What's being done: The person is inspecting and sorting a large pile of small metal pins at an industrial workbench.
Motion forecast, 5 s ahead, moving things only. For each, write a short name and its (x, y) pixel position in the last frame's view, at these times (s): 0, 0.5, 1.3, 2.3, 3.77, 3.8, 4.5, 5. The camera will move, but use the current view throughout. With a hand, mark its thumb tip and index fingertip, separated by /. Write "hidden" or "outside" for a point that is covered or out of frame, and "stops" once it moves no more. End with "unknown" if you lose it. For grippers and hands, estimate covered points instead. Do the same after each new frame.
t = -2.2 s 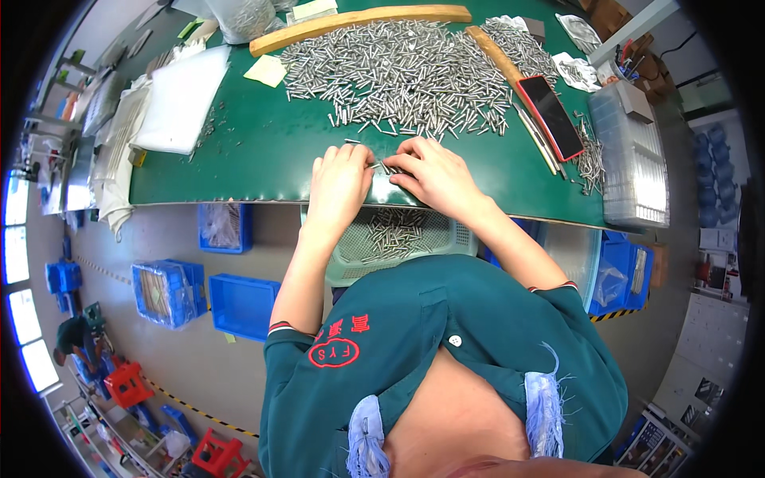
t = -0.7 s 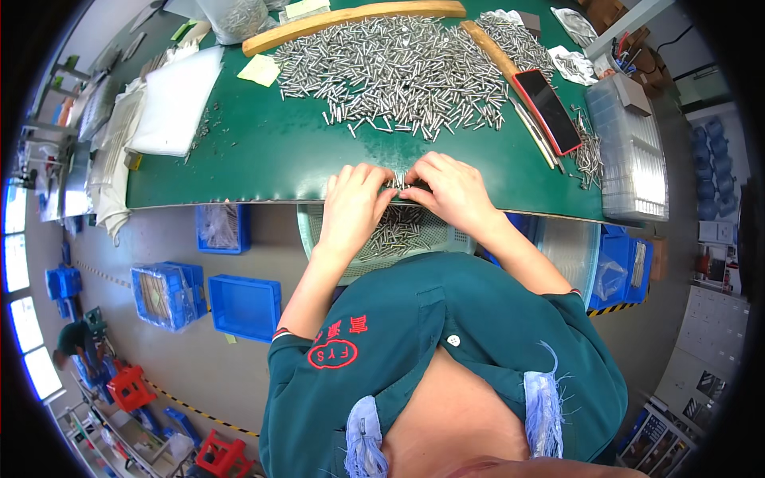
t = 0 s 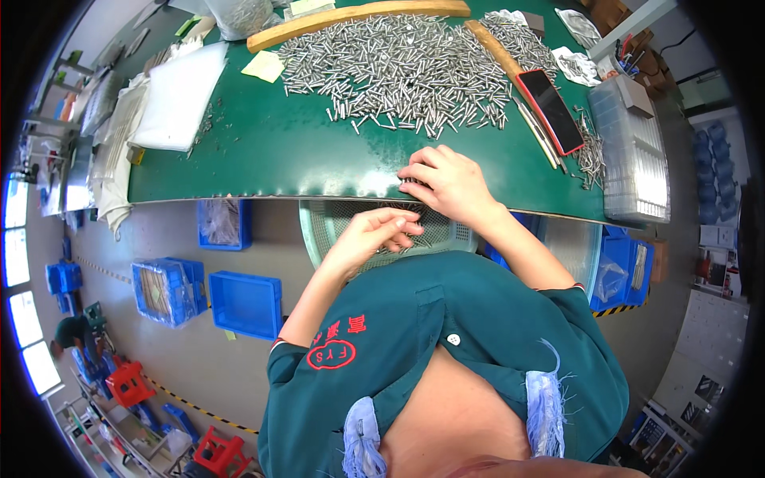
bunch of small metal pins: (409, 180) (413, 204) (413, 192) (444, 176) (427, 181) (428, 182) hidden hidden
bunch of small metal pins: hidden hidden hidden hidden hidden hidden (397, 125) (410, 148)
left hand: (401, 214)/(413, 215) (419, 205)/(433, 213) (416, 196)/(429, 204) (399, 184)/(413, 184) (391, 201)/(403, 203) (383, 193)/(395, 198) (394, 135)/(387, 118) (400, 146)/(400, 133)
right hand: (407, 189)/(408, 176) (425, 216)/(416, 196) (434, 192)/(420, 159) (449, 160)/(437, 163) (431, 168)/(415, 176) (433, 168)/(416, 175) (412, 141)/(410, 130) (422, 160)/(428, 151)

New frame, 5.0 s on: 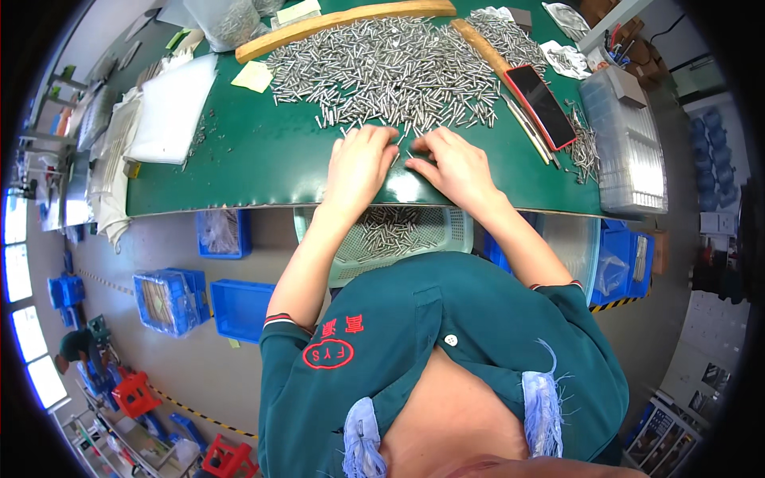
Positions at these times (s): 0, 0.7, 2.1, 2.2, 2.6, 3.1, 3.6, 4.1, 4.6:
bunch of small metal pins: (402, 151) (402, 165) (412, 165) (411, 164) (407, 172) (418, 211) (411, 204) (407, 197) (407, 198)
left hand: (391, 150)/(390, 137) (394, 173)/(394, 163) (401, 171)/(400, 161) (398, 169)/(396, 160) (393, 186)/(393, 176) (406, 206)/(421, 211) stops
right hand: (414, 163)/(419, 153) (420, 171)/(421, 163) (430, 169)/(434, 159) (423, 174)/(426, 160) (406, 179)/(408, 163) (420, 221)/(417, 206) (426, 208)/(411, 180) (424, 205)/(412, 164) (423, 206)/(410, 166)

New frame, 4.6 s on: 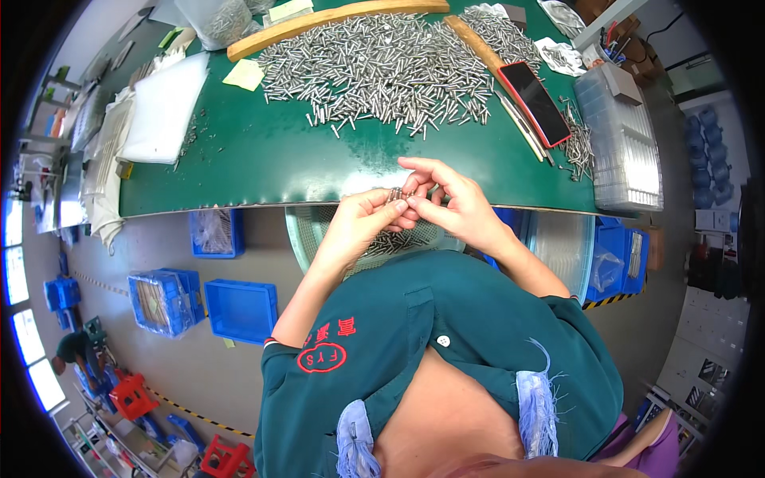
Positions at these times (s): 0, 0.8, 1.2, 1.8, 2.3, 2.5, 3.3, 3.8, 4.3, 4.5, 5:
bunch of small metal pins: (398, 195) (416, 185) hidden hidden hidden hidden hidden hidden hidden hidden hidden
left hand: (401, 201)/(412, 207) (357, 187)/(363, 178) (375, 145)/(376, 133) (357, 119)/(352, 119) (229, 120)/(218, 106) (306, 113)/(309, 101) (363, 148)/(362, 131) (377, 159)/(378, 148) (384, 149)/(384, 141) (385, 146)/(384, 139) (375, 141)/(375, 129)
right hand: (415, 203)/(402, 163) (418, 172)/(405, 178) (407, 191)/(399, 189) (423, 163)/(419, 158) (424, 162)/(419, 154) (425, 152)/(423, 132) (419, 163)/(414, 143) (419, 171)/(417, 162) (412, 164)/(412, 150) (407, 154)/(407, 141) (417, 142)/(415, 138)

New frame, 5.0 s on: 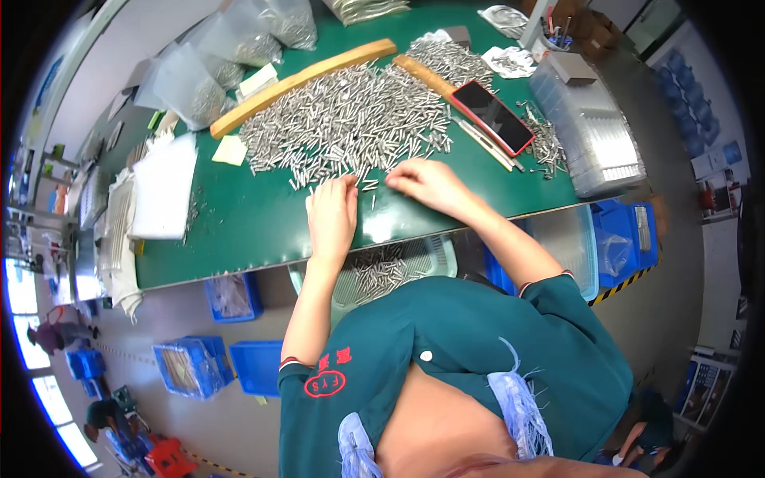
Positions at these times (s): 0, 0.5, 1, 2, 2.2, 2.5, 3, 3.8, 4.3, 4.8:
left hand: (354, 193)/(351, 182) (342, 213)/(340, 202) (331, 220)/(328, 210) (363, 210)/(357, 201) (360, 216)/(354, 207) (359, 213)/(356, 205) stops
right hand: (392, 186)/(390, 182) (374, 206)/(375, 200) (456, 50)/(462, 41) (394, 209)/(398, 197) (452, 255)/(450, 254) (496, 289)/(488, 281) (512, 287)/(497, 293) (514, 305)/(509, 300) (504, 246)/(496, 236) (442, 144)/(445, 137)

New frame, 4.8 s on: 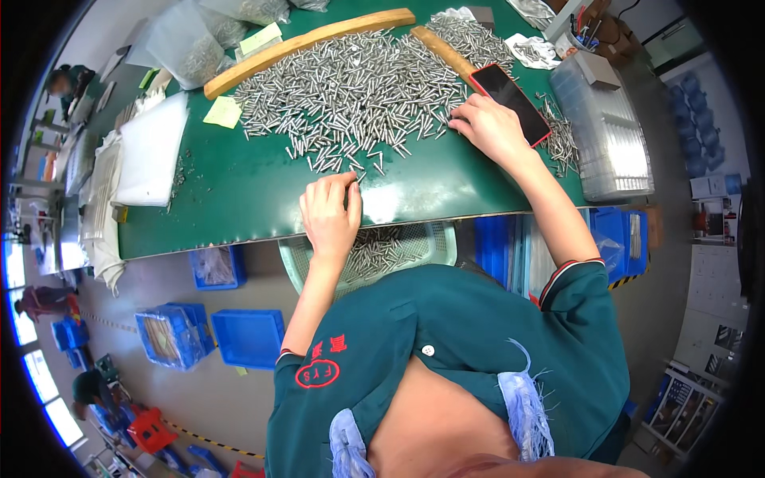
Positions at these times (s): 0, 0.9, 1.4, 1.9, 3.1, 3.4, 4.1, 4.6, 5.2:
bunch of small metal pins: hidden hidden (365, 169) (369, 177) (369, 192) (380, 191) (387, 228) (389, 226) (383, 225)
left hand: (354, 186)/(352, 178) (348, 186)/(347, 177) (362, 185)/(356, 176) (362, 171)/(355, 160) (348, 197)/(347, 188) (367, 196)/(361, 191) (386, 226)/(405, 230) (394, 225)/(406, 232) (390, 228)/(400, 238)
right hand: (454, 124)/(458, 117) (483, 31)/(480, 34) (390, 174)/(380, 164) (384, 190)/(383, 179) (379, 202)/(376, 187) (378, 204)/(377, 179) (393, 240)/(383, 224) (399, 239)/(385, 210) (394, 234)/(379, 194)

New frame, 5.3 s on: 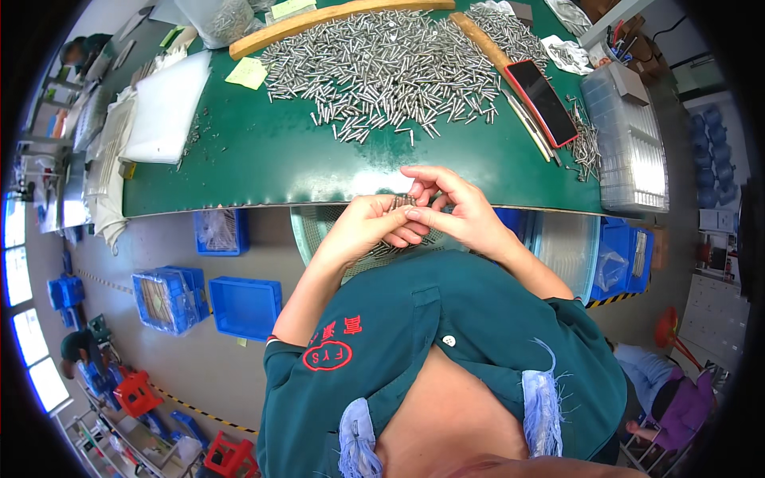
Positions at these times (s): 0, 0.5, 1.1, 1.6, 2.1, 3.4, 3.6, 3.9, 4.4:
bunch of small metal pins: (403, 203) (406, 207) (427, 188) (406, 216) hidden hidden hidden hidden hidden
bunch of small metal pins: hidden hidden hidden hidden hidden (395, 164) (398, 172) (397, 176) (395, 183)
left hand: (410, 208)/(418, 220) (409, 219)/(414, 216) (274, 165)/(241, 140) (288, 166)/(253, 140) (362, 146)/(355, 132) (383, 178)/(374, 160) (390, 182)/(386, 165) (387, 184)/(385, 169) (378, 170)/(384, 163)
right hand: (415, 214)/(404, 172) (408, 193)/(401, 191) (426, 170)/(420, 181) (408, 203)/(397, 206) (415, 155)/(412, 140) (434, 162)/(427, 157) (423, 177)/(417, 170) (409, 183)/(404, 165) (406, 183)/(409, 173)

